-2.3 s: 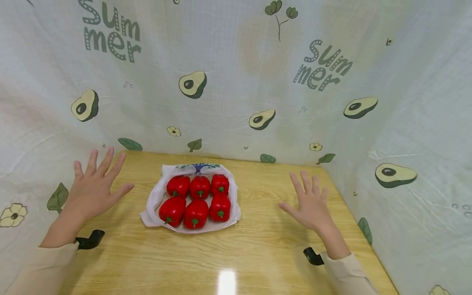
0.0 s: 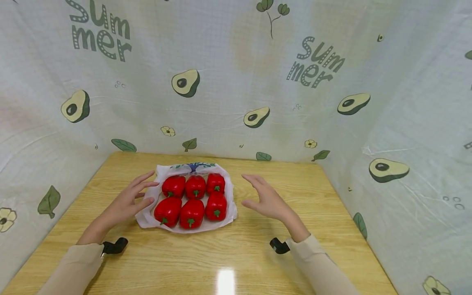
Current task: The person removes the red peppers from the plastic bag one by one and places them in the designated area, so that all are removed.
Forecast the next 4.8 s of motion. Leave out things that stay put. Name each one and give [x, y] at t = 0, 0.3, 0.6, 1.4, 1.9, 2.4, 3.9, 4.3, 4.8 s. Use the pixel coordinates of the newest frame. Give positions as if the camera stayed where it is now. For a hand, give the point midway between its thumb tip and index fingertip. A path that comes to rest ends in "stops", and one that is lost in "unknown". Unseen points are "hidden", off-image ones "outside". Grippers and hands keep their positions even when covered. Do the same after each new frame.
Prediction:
red bell pepper: [216, 207] [216, 207] [216, 207] [216, 207] [215, 208] [216, 208] [216, 208] [215, 210] [224, 200]
right hand: [243, 191] [233, 193] [225, 197] [215, 204] [214, 207] [214, 208] [214, 209] [214, 211] [224, 200]

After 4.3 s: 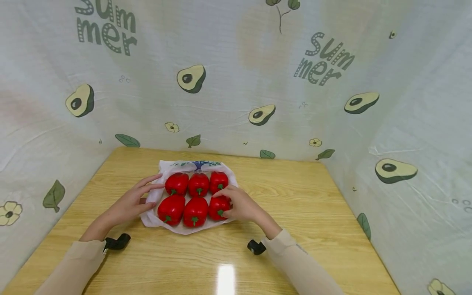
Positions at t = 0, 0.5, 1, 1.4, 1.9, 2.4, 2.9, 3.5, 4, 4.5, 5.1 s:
red bell pepper: [220, 208] [228, 198] [253, 182] stops
right hand: [218, 209] [229, 198] [255, 183] [259, 179] [257, 176] [256, 178] [256, 178] [259, 177] [261, 171] [253, 169] [234, 178]

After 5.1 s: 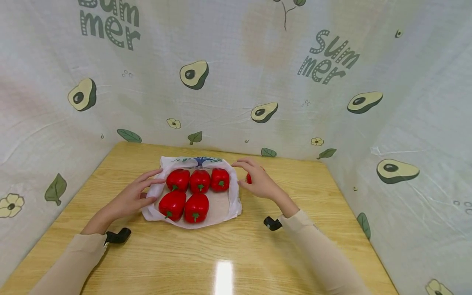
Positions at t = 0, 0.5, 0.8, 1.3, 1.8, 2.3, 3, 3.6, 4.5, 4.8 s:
red bell pepper: [197, 208] [197, 208] [197, 208] [197, 208] [196, 209] [196, 210] [196, 210] [197, 211] [202, 208] [207, 205]
right hand: [236, 175] [219, 186] [208, 193] [199, 204] [195, 208] [194, 211] [195, 211] [195, 211] [201, 209] [206, 207]

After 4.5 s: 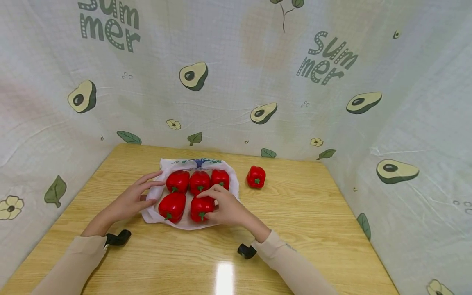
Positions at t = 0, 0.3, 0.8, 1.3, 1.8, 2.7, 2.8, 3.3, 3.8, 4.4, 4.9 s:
red bell pepper: [202, 209] [207, 206] [221, 203] [238, 200] [259, 200] [280, 192] [280, 190] [279, 183] stops
right hand: [201, 210] [205, 208] [222, 203] [240, 204] [261, 203] [283, 193] [283, 191] [282, 183] [280, 181] stops

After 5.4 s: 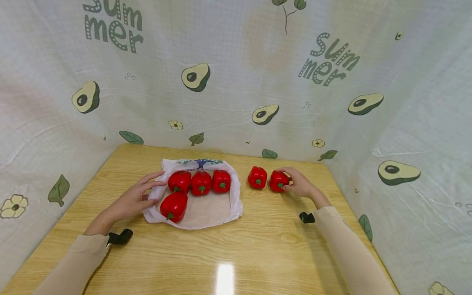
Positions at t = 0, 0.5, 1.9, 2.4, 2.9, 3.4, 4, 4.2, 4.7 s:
right hand: [283, 180] [284, 178] [217, 193] [197, 197] [185, 201] [175, 207] [170, 210] stops

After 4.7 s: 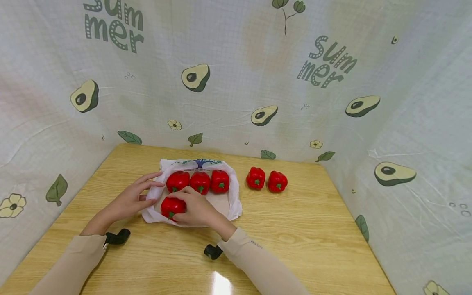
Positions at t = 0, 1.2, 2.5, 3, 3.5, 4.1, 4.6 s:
red bell pepper: [174, 208] [179, 207] [235, 198] [256, 199] [274, 202] [295, 201] [302, 193]
right hand: [169, 209] [174, 209] [233, 200] [256, 202] [275, 205] [297, 203] [305, 194]

